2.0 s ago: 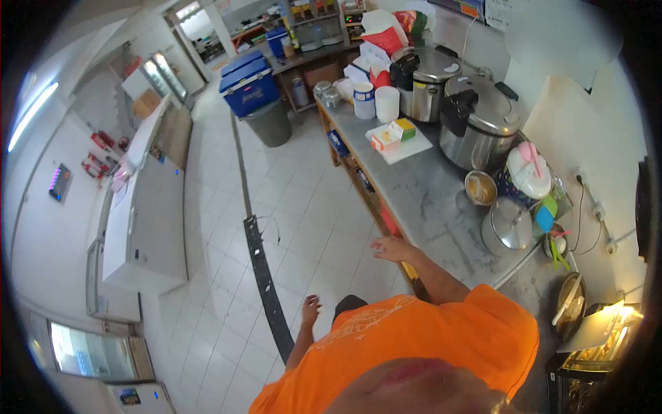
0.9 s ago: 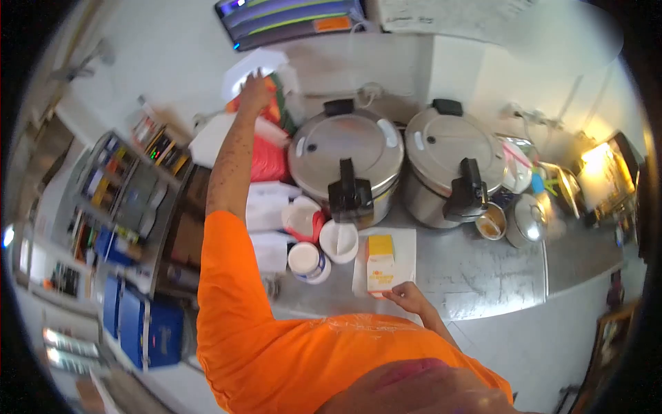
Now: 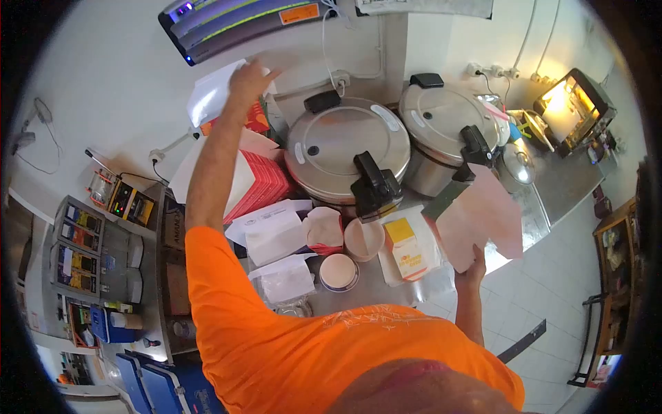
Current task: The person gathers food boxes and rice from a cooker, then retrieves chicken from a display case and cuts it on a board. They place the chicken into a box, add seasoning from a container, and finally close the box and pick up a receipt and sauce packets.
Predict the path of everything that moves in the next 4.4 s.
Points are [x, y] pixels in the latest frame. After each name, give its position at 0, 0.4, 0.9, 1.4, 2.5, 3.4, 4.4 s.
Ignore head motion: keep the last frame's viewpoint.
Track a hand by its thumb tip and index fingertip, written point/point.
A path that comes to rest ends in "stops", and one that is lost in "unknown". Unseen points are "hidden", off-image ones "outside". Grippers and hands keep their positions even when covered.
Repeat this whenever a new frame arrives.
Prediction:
paper food box: [476, 219] [466, 243] [447, 277] [441, 272] [495, 231] stops
paper food box: [228, 98] [235, 95] [231, 83] [232, 88] [448, 241] stops
red printed paper food box: hidden hidden hidden hidden [304, 92] [235, 114] [240, 109]
left hand: [282, 72]/[260, 67] [265, 111]/[260, 110] [247, 71]/[241, 67] [233, 72]/[227, 67] [492, 239]/[483, 240] [245, 121]/[243, 109] [380, 199]/[345, 173]
right hand: [477, 245]/[473, 236] [477, 267]/[478, 258] [467, 281]/[467, 274] [466, 274]/[466, 270] [502, 225]/[502, 225] [487, 280]/[487, 280] [518, 231]/[519, 228]

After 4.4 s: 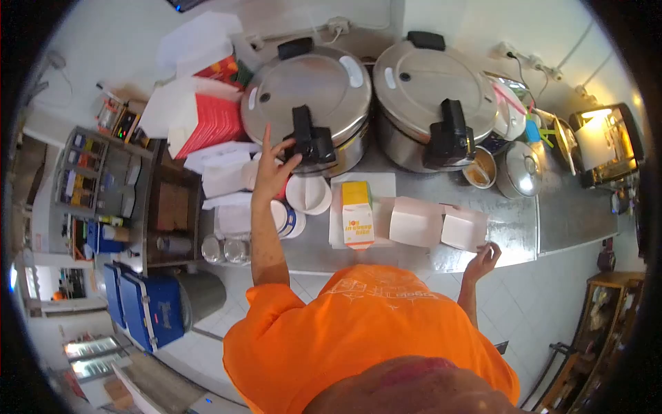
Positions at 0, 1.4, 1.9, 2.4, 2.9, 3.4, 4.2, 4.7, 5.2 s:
paper food box: [463, 229] [463, 229] [463, 229] [463, 229] [463, 229] [463, 229] [461, 227] [533, 232] [579, 220]
paper food box: [416, 221] [416, 221] [416, 221] [416, 221] [416, 221] [416, 221] [397, 211] [489, 226] [557, 211]
steel rice cooker lid: [306, 98] hidden [242, 61] [274, 56] [308, 52] [306, 91] stops
wrapped rice portion: hidden hidden [396, 224] [397, 225] [397, 226] [398, 227] [407, 228] [504, 242] [563, 222]
wrapped rice portion: hidden hidden hidden [296, 121] [282, 126] [466, 232] [440, 225] [515, 234] [571, 222]

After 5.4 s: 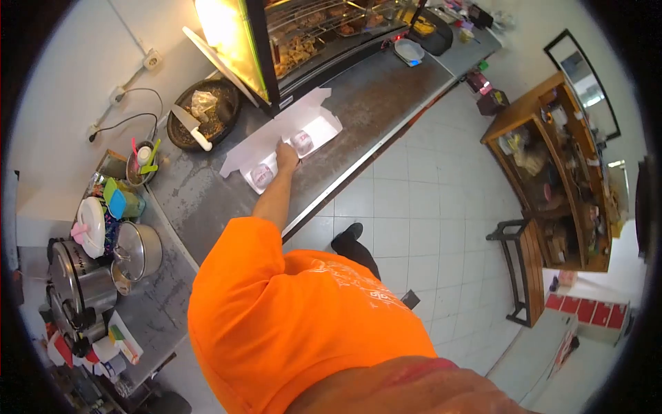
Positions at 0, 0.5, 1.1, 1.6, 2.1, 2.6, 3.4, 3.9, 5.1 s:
paper food box: [312, 126] [323, 93] stops
paper food box: [258, 162] [282, 127] stops
wrapped rice portion: [262, 175] [277, 144] stops
wrapped rice portion: [301, 142] [315, 107] stops
sliding glass display door: [310, 41] [310, 41] [310, 41] [310, 41] [310, 41] [310, 41] [316, 21] [358, 7] [358, 7]
fried chicken piece: hidden hidden hidden hidden hidden hidden hidden [277, 52] [292, 127]
left hand: [287, 146]/[283, 143] [270, 93]/[265, 102] [202, 96]/[200, 99] [265, 154]/[260, 146] [304, 96]/[300, 96] [372, 86]/[368, 84] [321, 46]/[285, 45] [310, 101]/[284, 87] [273, 177]/[259, 172]
right hand: [403, 284]/[401, 283] [460, 191]/[458, 192] [357, 168]/[355, 164] [256, 118]/[248, 121] [299, 81]/[292, 72] [366, 51]/[347, 62] [354, 72]/[349, 78] [263, 45]/[272, 28] [305, 47]/[304, 41]

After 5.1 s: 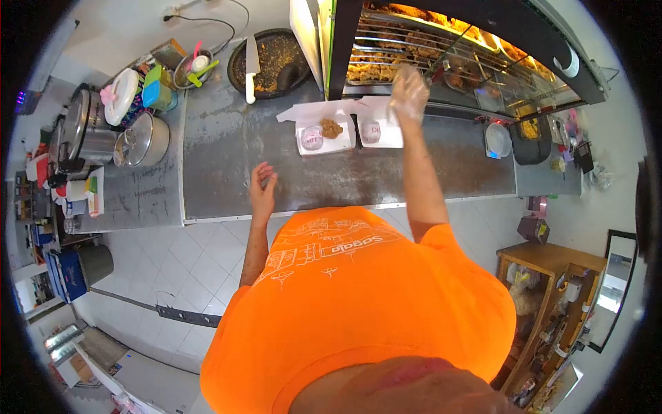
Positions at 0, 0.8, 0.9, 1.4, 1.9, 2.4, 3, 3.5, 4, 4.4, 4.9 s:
fried chicken piece: hidden [420, 58] [419, 61] [393, 124] [391, 130] stops
black stone pestle: [287, 76] [287, 76] [287, 76] [284, 73] [282, 70] [297, 90] [347, 124] [331, 141] [346, 132] [383, 122] [398, 120]
left hand: [277, 176]/[269, 163] [284, 188]/[277, 177] [289, 183]/[283, 172] [306, 195]/[301, 185] [253, 192]/[249, 184] [243, 185]/[242, 179] [297, 146]/[296, 145] [298, 148]/[298, 149] [295, 150]/[294, 149] [296, 149]/[285, 132] [286, 167]/[273, 156]
right hand: [394, 77]/[398, 70] [409, 56]/[434, 51] [410, 61]/[433, 54] [387, 135]/[396, 122] [271, 77]/[279, 72] [287, 94]/[289, 77] [337, 129]/[342, 116] [332, 146]/[330, 134] [339, 141]/[336, 133] [379, 124]/[381, 117] [393, 124]/[399, 120]

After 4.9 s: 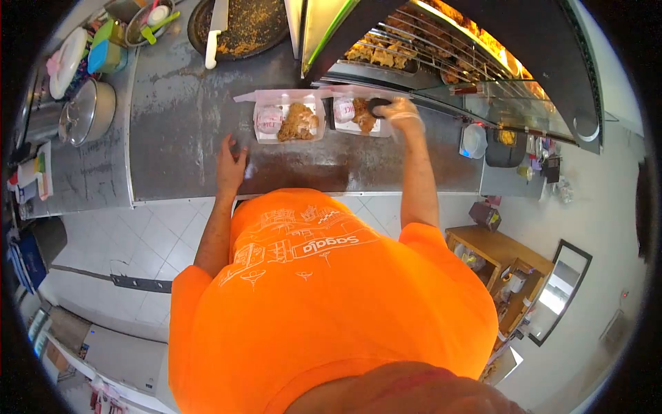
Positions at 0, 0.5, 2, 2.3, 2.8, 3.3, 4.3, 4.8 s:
sliding glass display door: [486, 100] [486, 100] [435, 72] [441, 72] [441, 72] [451, 100] [499, 121] [512, 128]
black stone pestle: [380, 107] [362, 117] [330, 147] [258, 44] [251, 33] stops
white plastic cutting board: [294, 26] [294, 26] [294, 26] [294, 26] [294, 26] [292, 1] [166, 181] [180, 168]
left hand: [246, 148]/[231, 134] [247, 155]/[234, 143] [387, 104]/[404, 81] [199, 82]/[175, 58] outside outside [96, 212]/[106, 211] unknown
right hand: [374, 113]/[381, 108] [365, 120]/[374, 105] [335, 170]/[335, 138] [245, 45]/[261, 39] [305, 72]/[317, 60] [357, 57]/[367, 56] [512, 111]/[500, 107] unknown

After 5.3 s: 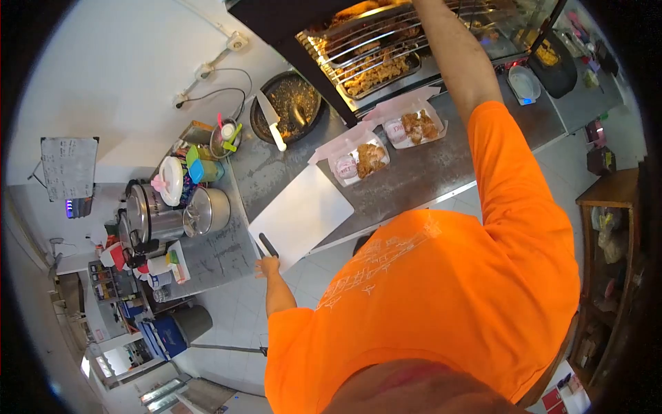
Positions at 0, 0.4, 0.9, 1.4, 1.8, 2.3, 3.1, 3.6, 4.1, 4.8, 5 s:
fried chicken fillet: hidden [385, 41] [289, 224] [287, 224] [287, 224] [287, 224] [287, 224] [287, 224] [285, 221] [291, 217] [291, 217]
white-handled kitchen knife: [271, 120] [271, 120] [271, 120] [279, 122] [285, 213] [294, 223] [304, 221] [294, 219] [298, 198] [299, 197] [285, 221]

